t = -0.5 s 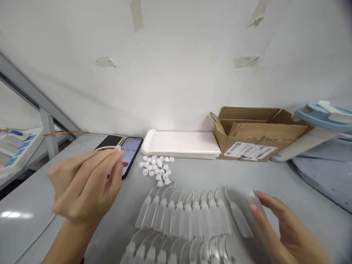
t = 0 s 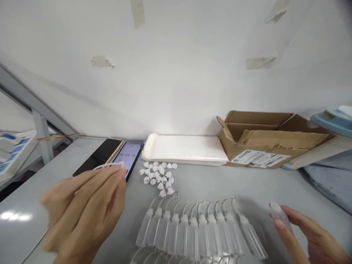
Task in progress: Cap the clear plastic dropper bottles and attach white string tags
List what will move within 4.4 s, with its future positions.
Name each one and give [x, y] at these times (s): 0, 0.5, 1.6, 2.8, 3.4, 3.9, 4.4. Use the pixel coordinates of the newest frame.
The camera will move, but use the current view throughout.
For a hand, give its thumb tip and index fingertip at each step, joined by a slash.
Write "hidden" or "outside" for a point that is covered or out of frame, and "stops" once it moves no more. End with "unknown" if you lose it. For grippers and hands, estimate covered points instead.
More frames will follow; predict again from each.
clear plastic dropper bottle: [299, 220] [335, 220] outside outside outside [248, 246] [242, 235]
white string tag: [124, 166] [141, 171] outside outside outside [228, 219] [225, 215]

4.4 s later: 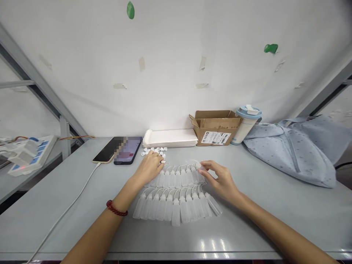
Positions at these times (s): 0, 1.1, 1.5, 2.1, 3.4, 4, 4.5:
clear plastic dropper bottle: [200, 168] [199, 176] [195, 176] [195, 178] [198, 179] [196, 183] [199, 184]
white string tag: [193, 161] [194, 166] [190, 167] [191, 166] [193, 171] hidden hidden
white bottle cap: [163, 161] [185, 166] [187, 171] [191, 173] [192, 180] stops
left hand: [163, 162]/[163, 164] [186, 165]/[189, 163] [190, 170]/[191, 168] [192, 173]/[191, 170] [194, 182]/[192, 177] [194, 179]/[189, 186] [195, 185]/[195, 184]
right hand: [202, 170]/[199, 166] [198, 179]/[195, 175] [197, 179]/[195, 176] [195, 183]/[194, 178] [197, 180]/[194, 174] stops

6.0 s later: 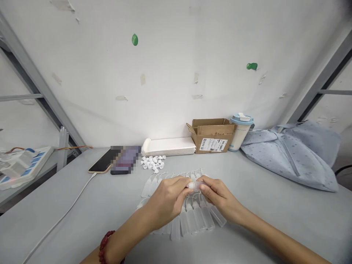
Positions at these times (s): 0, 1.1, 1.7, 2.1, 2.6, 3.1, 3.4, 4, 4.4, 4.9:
clear plastic dropper bottle: [199, 185] [198, 188] [199, 186] [197, 186] [214, 153] [209, 160] [212, 161] [205, 157] stops
white bottle cap: [191, 185] [192, 187] [192, 186] [191, 187] [208, 151] [203, 159] [204, 160] [200, 157] stops
clear plastic dropper bottle with string tag: hidden hidden hidden hidden [209, 182] [209, 182] [209, 182] [209, 182] [208, 180] [209, 171]
white bottle cap: [156, 171] [156, 171] [156, 171] [156, 171] [156, 171] [159, 171] [161, 168] [170, 168] [176, 171] [182, 174]
left hand: [190, 188]/[194, 192] [196, 191]/[187, 207] [195, 183]/[188, 203] [194, 189]/[186, 206] [155, 165]/[158, 171] [157, 171]/[160, 175] [159, 169]/[161, 173] [168, 170]/[171, 168] [174, 173]/[176, 172] [181, 178]/[184, 176]
right hand: [199, 183]/[198, 195] [196, 184]/[198, 199] [200, 193]/[194, 190] [197, 184]/[206, 198] [214, 156]/[210, 151] [212, 162]/[207, 156] [213, 161]/[211, 158] [208, 165]/[203, 159] [205, 177]/[211, 179] [206, 168]/[208, 172]

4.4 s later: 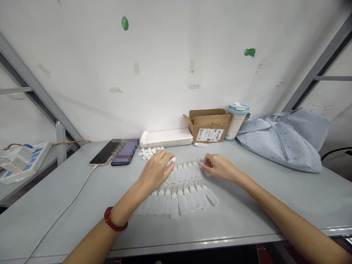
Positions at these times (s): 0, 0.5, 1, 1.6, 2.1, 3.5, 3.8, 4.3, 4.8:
clear plastic dropper bottle with string tag: [205, 168] [206, 159] [194, 171] [193, 173] [192, 176] [194, 174] [194, 174] [194, 176] [193, 172]
white bottle cap: [173, 160] [179, 163] [185, 167] [185, 171] [186, 175] [188, 173] [188, 174] [188, 175] [186, 172]
left hand: [172, 162]/[174, 161] [179, 166]/[181, 164] [187, 168]/[190, 168] [188, 172]/[189, 177] [190, 172]/[185, 188] [192, 173]/[190, 184] [191, 175]/[187, 188] [192, 175]/[191, 183] [189, 171]/[185, 182]
right hand: [202, 165]/[207, 166] [202, 156]/[204, 160] [191, 171]/[185, 171] [192, 172]/[188, 172] [196, 172]/[192, 175] [195, 168]/[192, 173] [194, 168]/[194, 173] [195, 169]/[193, 173] [195, 169]/[191, 170]

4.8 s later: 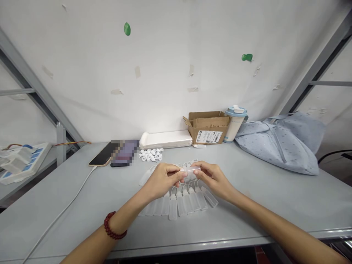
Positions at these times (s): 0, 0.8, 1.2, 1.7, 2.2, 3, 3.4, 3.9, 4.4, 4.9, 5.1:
clear plastic dropper bottle with string tag: [191, 174] [190, 172] [192, 172] [193, 173] [192, 172] [193, 174] [190, 175] [190, 175] [202, 153] stops
white bottle cap: [184, 172] [184, 170] [184, 171] [184, 171] [185, 171] [185, 172] [184, 174] [184, 174] [197, 151] stops
left hand: [188, 172]/[183, 184] [187, 165]/[185, 179] [186, 165]/[184, 182] [185, 173]/[186, 179] [186, 172]/[186, 177] [188, 170]/[184, 184] [187, 176]/[178, 189] [186, 176]/[181, 187] [148, 154]/[151, 153] [148, 160]/[153, 160] [146, 161]/[151, 161]
right hand: [194, 171]/[190, 171] [195, 166]/[190, 168] [193, 173]/[190, 174] [194, 172]/[196, 180] [194, 167]/[198, 179] [193, 175]/[190, 177] [191, 174]/[197, 185] [191, 171]/[202, 183] [204, 151]/[207, 159] [203, 155]/[199, 149] [203, 155]/[199, 149]

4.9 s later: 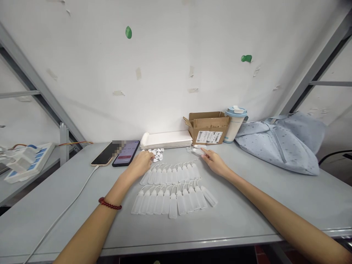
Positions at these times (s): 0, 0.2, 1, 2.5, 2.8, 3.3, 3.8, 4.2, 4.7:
clear plastic dropper bottle with string tag: [196, 172] [196, 172] [196, 172] [199, 164] [196, 172] [195, 177] [193, 174] stops
white bottle cap: hidden hidden [152, 161] [177, 167] [181, 168] [184, 171] stops
left hand: [149, 160]/[153, 160] [147, 161]/[152, 161] [150, 162]/[154, 162] [180, 168]/[179, 165] [182, 169]/[184, 166] [185, 172]/[187, 170] [185, 173]/[186, 172] [186, 170]/[187, 173] [186, 171]/[183, 179]
right hand: [203, 155]/[199, 149] [203, 155]/[199, 149] [202, 156]/[201, 158] [198, 161]/[204, 168] [195, 171]/[196, 176] [194, 174]/[195, 182] [192, 169]/[189, 174] [192, 168]/[188, 170] [191, 170]/[187, 171]

